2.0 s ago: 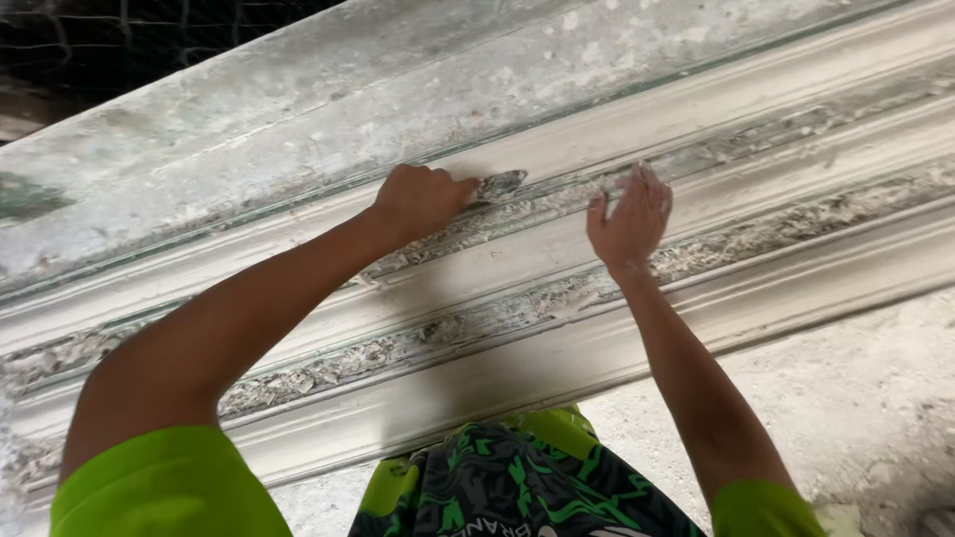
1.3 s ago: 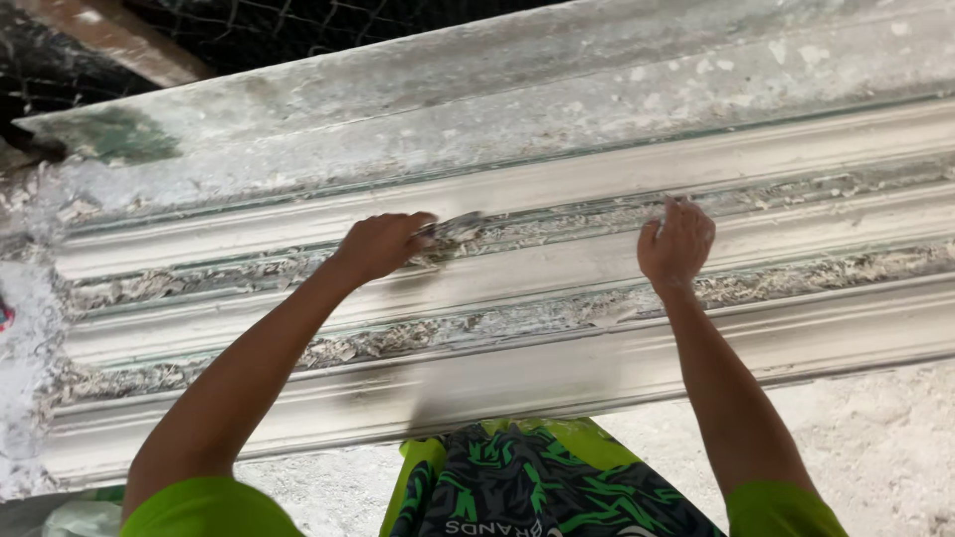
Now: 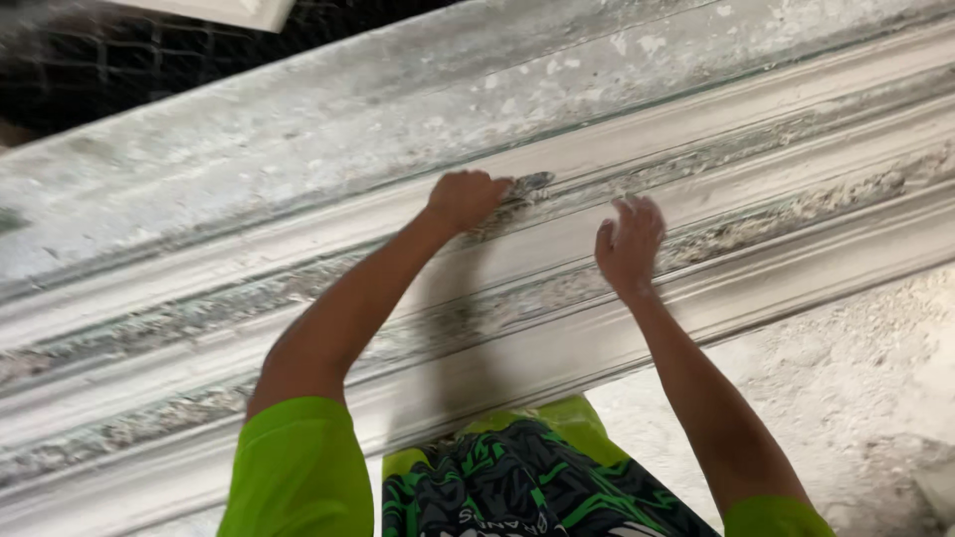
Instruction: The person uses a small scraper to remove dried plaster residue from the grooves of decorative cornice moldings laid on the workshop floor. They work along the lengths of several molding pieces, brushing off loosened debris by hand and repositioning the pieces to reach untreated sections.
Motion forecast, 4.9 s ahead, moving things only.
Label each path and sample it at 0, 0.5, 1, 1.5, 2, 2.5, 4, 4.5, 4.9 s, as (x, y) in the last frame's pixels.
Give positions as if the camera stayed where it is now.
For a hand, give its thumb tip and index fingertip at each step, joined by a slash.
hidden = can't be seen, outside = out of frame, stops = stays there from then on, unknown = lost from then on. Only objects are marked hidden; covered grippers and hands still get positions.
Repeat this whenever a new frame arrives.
small metal scraper with purple handle: (519, 186) (505, 194) (427, 237) (591, 194) (499, 207) (548, 191) (591, 192) (652, 173) (649, 175)
left hand: (489, 190)/(501, 181) (486, 202)/(487, 194) (418, 248)/(422, 234) (567, 215)/(577, 194) (484, 219)/(497, 199) (523, 207)/(535, 191) (561, 211)/(584, 186) (628, 186)/(643, 165) (623, 189)/(642, 164)
right hand: (606, 217)/(614, 193) (682, 164)/(701, 147) (686, 171)/(704, 147) (689, 167)/(707, 141) (680, 188)/(702, 161) (677, 191)/(708, 156) (849, 109)/(873, 78) (836, 115)/(858, 90) (837, 121)/(856, 95)

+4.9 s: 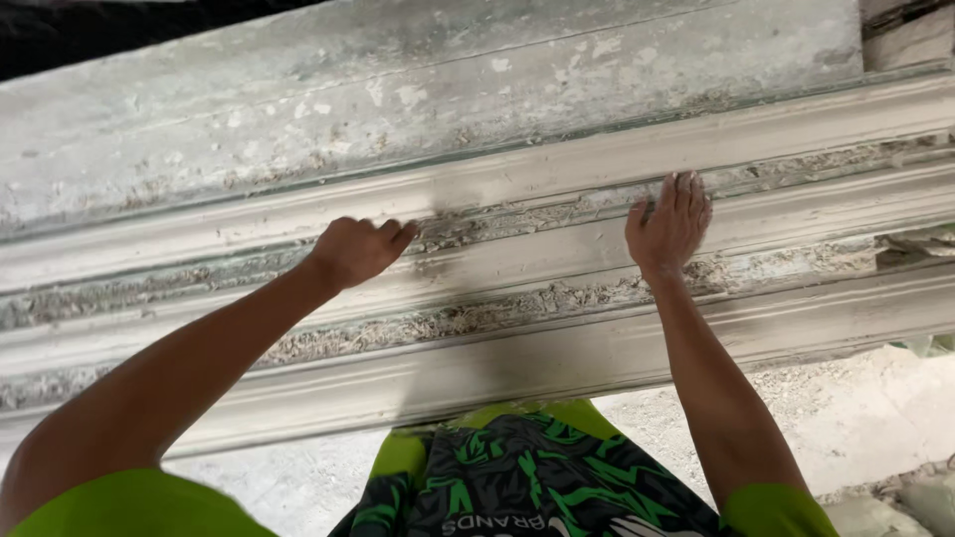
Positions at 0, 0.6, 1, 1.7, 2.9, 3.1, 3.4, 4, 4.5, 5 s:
small metal scraper with purple handle: (428, 230) (510, 218) (502, 220) (533, 213) (564, 202) (588, 198) (600, 171) (367, 246) (454, 227) (442, 310)
left hand: (395, 242)/(421, 218) (474, 241)/(482, 219) (466, 242)/(489, 221) (488, 229)/(505, 210) (530, 219)/(554, 197) (539, 210)/(557, 199) (557, 199)/(582, 173) (335, 261)/(347, 239) (413, 237)/(440, 221) (441, 345)/(426, 323)
right hand: (645, 195)/(676, 168) (644, 199)/(672, 170) (642, 203)/(673, 178) (646, 199)/(675, 171) (649, 202)/(676, 171) (652, 200)/(678, 168) (655, 199)/(678, 167) (657, 198)/(682, 167) (660, 191)/(683, 160) (511, 198)/(510, 154)

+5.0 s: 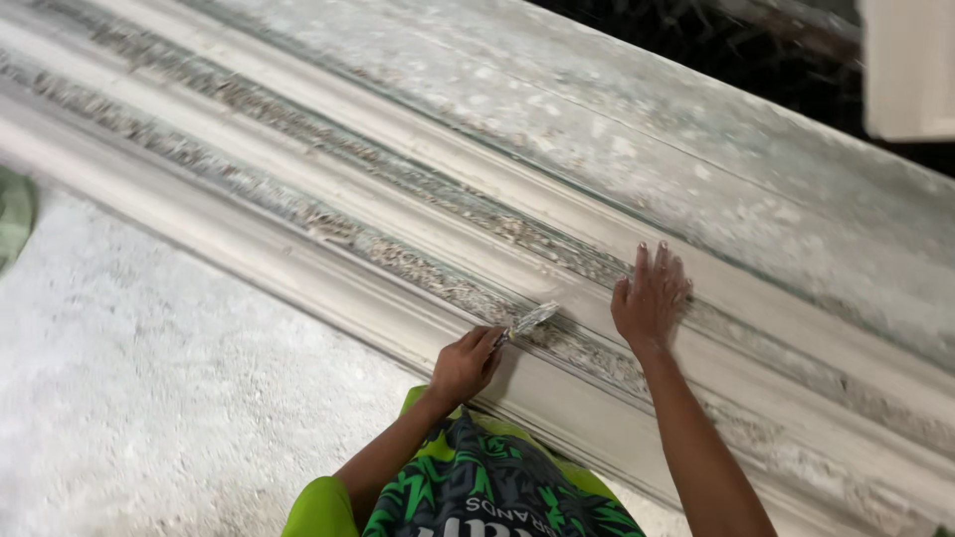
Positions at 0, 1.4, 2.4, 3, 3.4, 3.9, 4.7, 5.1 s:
small metal scraper with purple handle: (521, 325) (143, 361) (75, 109) (102, 63) (56, 43) (52, 39) (59, 45) (95, 39)
left hand: (499, 351)/(501, 326) (152, 379)/(137, 370) (41, 118)/(53, 111) (111, 77)/(115, 60) (76, 67)/(75, 60) (77, 67)/(78, 54) (63, 67)/(72, 49) (66, 67)/(56, 40)
right hand: (625, 281)/(647, 249) (219, 300)/(221, 303) (69, 133)/(89, 104) (89, 67)/(116, 71) (47, 47)/(65, 39) (41, 41)/(62, 38) (53, 52)/(70, 50) (75, 40)/(112, 59)

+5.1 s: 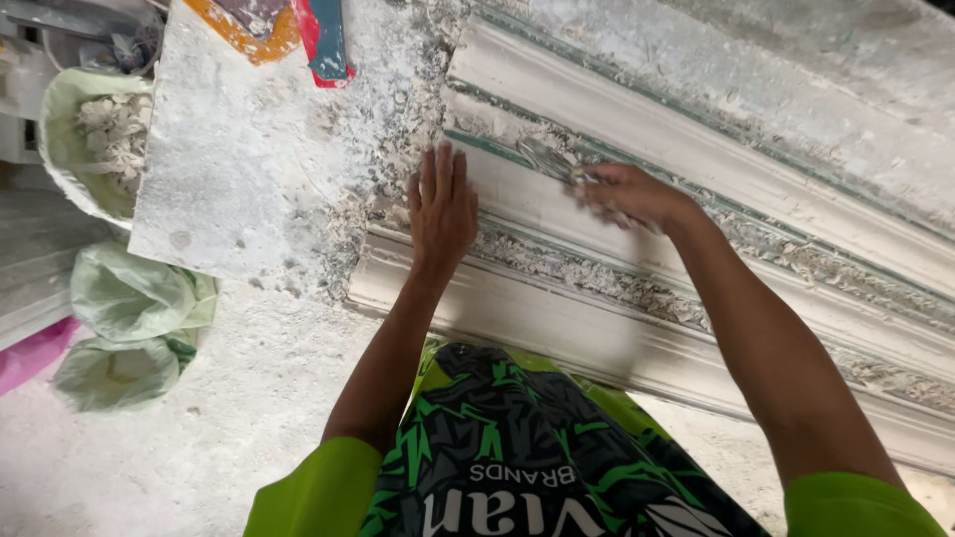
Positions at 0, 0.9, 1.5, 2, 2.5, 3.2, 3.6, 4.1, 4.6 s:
small metal scraper with purple handle: (564, 169) (584, 172) (448, 132) (470, 135) (412, 134) (151, 153) (210, 161) (109, 140) (184, 177)
left hand: (473, 187)/(458, 152) (469, 191)/(456, 153) (454, 176)/(462, 175) (469, 172)/(460, 155) (421, 174)/(402, 149) (204, 197)/(152, 157) (264, 201)/(211, 168) (130, 154)/(143, 134) (190, 193)/(220, 184)
right hand: (572, 188)/(562, 183) (598, 191)/(595, 192) (472, 195)/(465, 177) (605, 225)/(605, 205) (591, 244)/(591, 222) (324, 213)/(304, 201) (286, 177)/(262, 161) (331, 172)/(312, 154) (320, 198)/(304, 196)

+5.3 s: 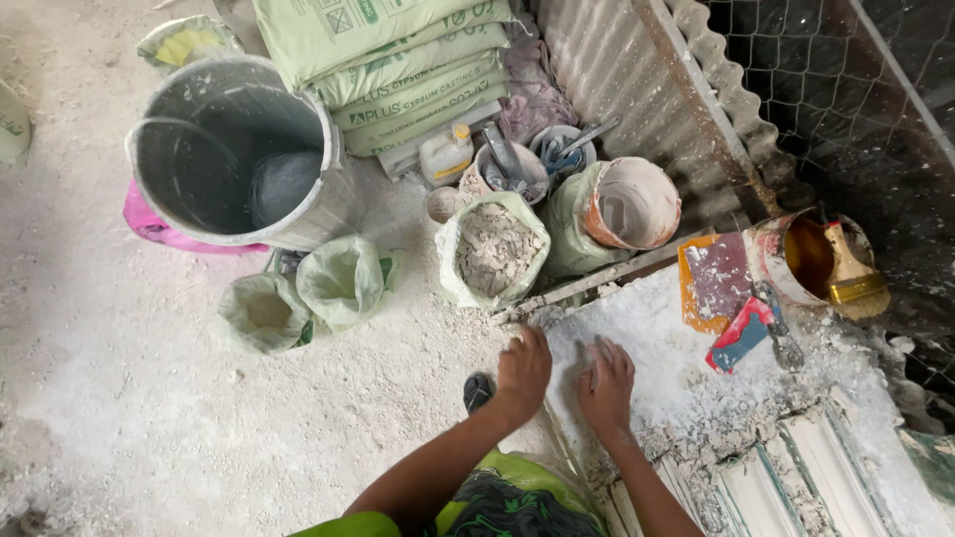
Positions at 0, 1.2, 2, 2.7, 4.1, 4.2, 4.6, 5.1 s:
small metal scraper with purple handle: (522, 321) (720, 494) (760, 507) outside outside outside outside outside
left hand: (527, 379)/(529, 326) (690, 497)/(696, 473) (736, 493)/(750, 481) (740, 507)/(758, 524) outside outside outside outside
right hand: (589, 369)/(592, 346) outside outside outside outside outside outside outside

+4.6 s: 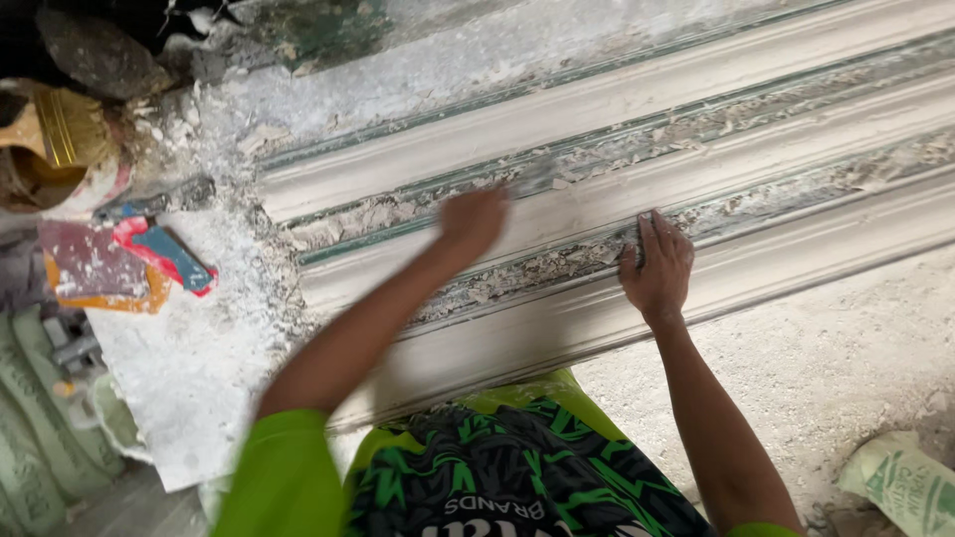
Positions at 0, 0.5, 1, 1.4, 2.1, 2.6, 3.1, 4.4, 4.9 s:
small metal scraper with purple handle: (516, 182) (459, 219) (549, 192) (649, 161) (588, 159) (450, 204) (736, 123) (727, 138) (674, 137)
left hand: (504, 198)/(505, 185) (420, 243)/(456, 222) (512, 211)/(530, 193) (619, 183)/(623, 174) (575, 187)/(571, 154) (431, 231)/(433, 199) (715, 149)/(713, 125) (695, 158)/(712, 144) (660, 158)/(656, 130)
right hand: (632, 245)/(644, 216) (626, 251)/(638, 220) (619, 251)/(634, 219) (597, 260)/(611, 225) (765, 200)/(781, 169) (776, 196)/(788, 169) (779, 198)/(793, 169) (756, 201)/(769, 174) (904, 158)/(921, 121)

